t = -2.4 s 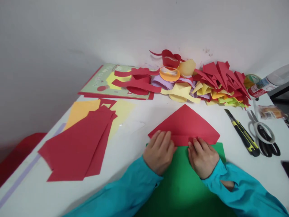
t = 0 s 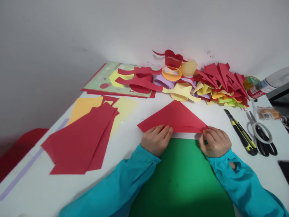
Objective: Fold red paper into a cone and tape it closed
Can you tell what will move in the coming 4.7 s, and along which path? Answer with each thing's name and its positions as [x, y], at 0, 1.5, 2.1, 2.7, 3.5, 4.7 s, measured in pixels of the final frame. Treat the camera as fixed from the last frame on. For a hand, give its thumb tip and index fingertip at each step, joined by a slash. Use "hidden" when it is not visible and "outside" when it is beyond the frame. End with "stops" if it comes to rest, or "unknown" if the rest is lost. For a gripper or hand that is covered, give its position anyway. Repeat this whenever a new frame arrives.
red folded triangular paper: [175, 119] [184, 124] [191, 119] [184, 122] [169, 117] [183, 123]
left hand: [170, 132]/[173, 130] [182, 142]/[184, 141] [167, 129]/[170, 128] [181, 142]/[183, 138] [171, 133]/[174, 132] [180, 141]/[182, 141]
right hand: [202, 134]/[202, 133] [189, 144]/[186, 144] [197, 136]/[195, 135] [191, 143]/[187, 141] [199, 135]/[195, 132] [191, 143]/[186, 141]

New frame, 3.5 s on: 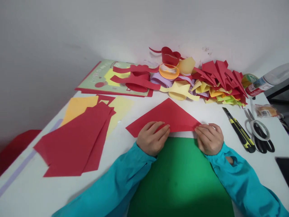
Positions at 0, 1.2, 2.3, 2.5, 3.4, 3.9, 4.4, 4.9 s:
red folded triangular paper: [167, 116] [181, 122] [185, 118] [186, 118] [179, 122] [179, 122] [179, 120] [179, 119]
left hand: [169, 132]/[172, 131] [178, 140]/[181, 140] [157, 125]/[160, 124] [153, 123]/[156, 122] [174, 140]/[177, 139] [172, 139]/[175, 137] [173, 137]/[174, 137] [166, 132]/[168, 133]
right hand: [197, 134]/[194, 131] [189, 142]/[185, 140] [196, 134]/[192, 133] [197, 135]/[192, 133] [192, 140]/[192, 140] [194, 140]/[196, 137] [193, 136]/[193, 136] [193, 132]/[194, 133]

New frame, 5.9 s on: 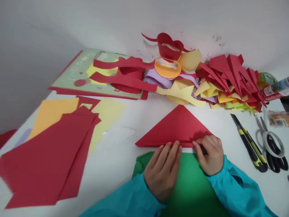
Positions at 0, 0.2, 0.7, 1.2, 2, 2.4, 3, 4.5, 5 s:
left hand: [177, 159]/[181, 147] [183, 164]/[180, 148] [181, 164]/[179, 149] [183, 166]/[180, 148] [180, 165]/[179, 148] [183, 167]/[181, 147] [186, 167]/[182, 147] stops
right hand: [195, 142]/[196, 145] [195, 142]/[195, 144] [193, 141]/[195, 143] [193, 141]/[195, 141] [193, 142]/[196, 145] [192, 141]/[196, 144] [189, 154]/[192, 144] [187, 156]/[195, 145] [188, 159]/[195, 146]

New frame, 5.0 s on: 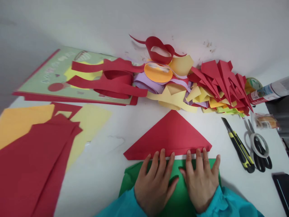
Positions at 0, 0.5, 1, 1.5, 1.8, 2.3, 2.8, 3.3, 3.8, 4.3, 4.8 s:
red folded triangular paper: [171, 136] [172, 135] [173, 136] [174, 136] [174, 137] [175, 137] [175, 138] [177, 141] [184, 145] [190, 140] [181, 144]
left hand: [178, 175]/[174, 155] [179, 177]/[174, 154] [177, 180]/[170, 155] [152, 176]/[140, 155] [151, 175]/[137, 157] [174, 161]/[172, 160] [173, 159]/[173, 156] [174, 164]/[173, 162] [155, 161]/[159, 161] [138, 152]/[136, 152] [155, 163]/[150, 139]
right hand: [181, 167]/[188, 152] [184, 169]/[182, 152] [183, 167]/[180, 151] [183, 165]/[181, 151] [182, 165]/[181, 150] [184, 162]/[180, 151] [177, 156]/[176, 156] [180, 161]/[178, 162] [186, 159]/[184, 161] [192, 157]/[190, 160] [187, 176]/[179, 171]

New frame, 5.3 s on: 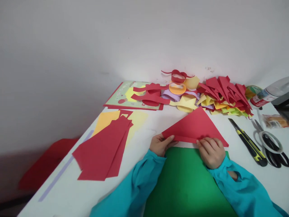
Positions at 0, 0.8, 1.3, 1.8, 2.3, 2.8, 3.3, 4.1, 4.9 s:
left hand: [177, 136]/[175, 134] [173, 140]/[176, 136] [172, 137]/[174, 135] [170, 136]/[172, 134] [170, 135]/[172, 135] [170, 135]/[172, 134] [185, 154]/[183, 146] [186, 157]/[181, 143] [180, 152]/[177, 141]
right hand: [199, 144]/[197, 144] [192, 143]/[194, 145] [179, 136]/[183, 138] stops

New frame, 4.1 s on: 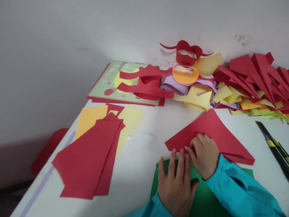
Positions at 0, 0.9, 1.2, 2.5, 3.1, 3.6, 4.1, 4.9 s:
red folded triangular paper: [211, 131] [211, 131] [212, 133] [214, 141] [220, 153] [224, 150] [207, 155] [188, 149]
left hand: [195, 177]/[190, 156] [188, 171]/[184, 153] [182, 168]/[177, 151] [188, 159]/[186, 155] [181, 164]/[183, 161] [167, 154]/[170, 154] [182, 175]/[186, 170] [172, 166]/[179, 163]
right hand: [188, 144]/[192, 148] [187, 144]/[192, 147] [187, 144]/[192, 146] [192, 153]/[193, 154] [200, 166]/[194, 161] [205, 163]/[198, 157] [195, 173]/[192, 168] [213, 162]/[209, 160]

